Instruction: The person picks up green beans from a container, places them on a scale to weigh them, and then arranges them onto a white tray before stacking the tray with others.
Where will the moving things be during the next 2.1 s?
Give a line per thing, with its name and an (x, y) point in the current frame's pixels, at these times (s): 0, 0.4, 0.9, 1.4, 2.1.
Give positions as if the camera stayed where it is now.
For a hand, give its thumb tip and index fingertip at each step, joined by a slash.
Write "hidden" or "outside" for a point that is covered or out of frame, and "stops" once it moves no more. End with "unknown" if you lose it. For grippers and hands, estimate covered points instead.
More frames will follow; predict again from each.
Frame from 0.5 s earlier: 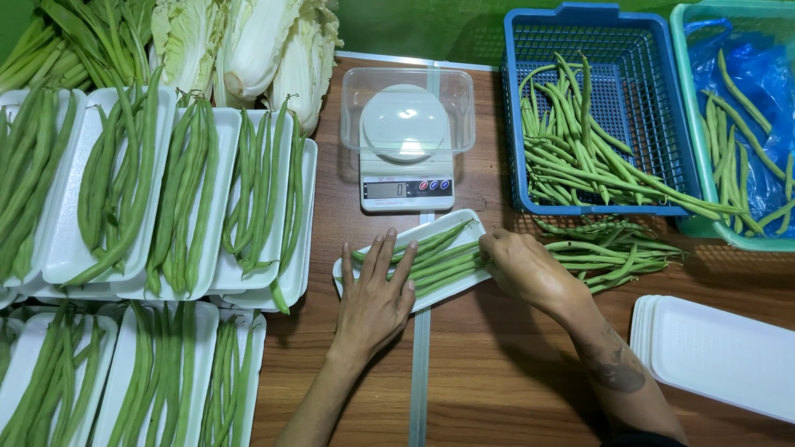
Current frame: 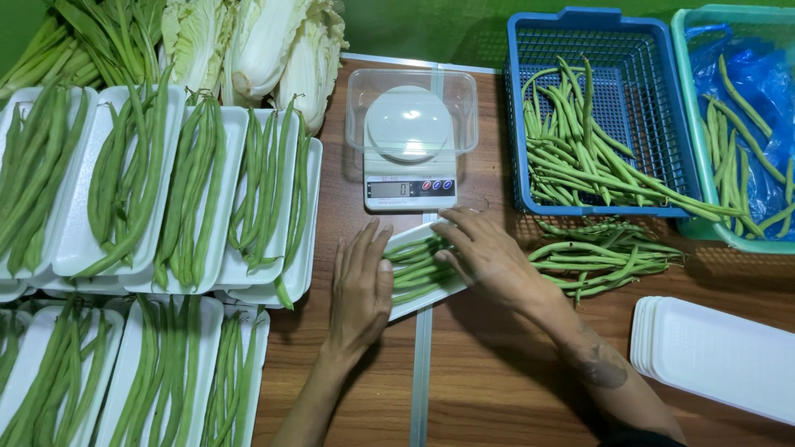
white foam tray of green beans: (416, 266) (416, 266) (416, 266) (421, 261) (430, 224)
left hand: (382, 264)/(392, 230) (358, 256)/(379, 232) (440, 281)/(400, 227) (437, 302)/(425, 224) (473, 287)/(400, 183)
right hand: (438, 258)/(431, 229) (406, 322)/(403, 255) (434, 305)/(443, 247) (432, 356)/(436, 350) (480, 239)/(461, 239)

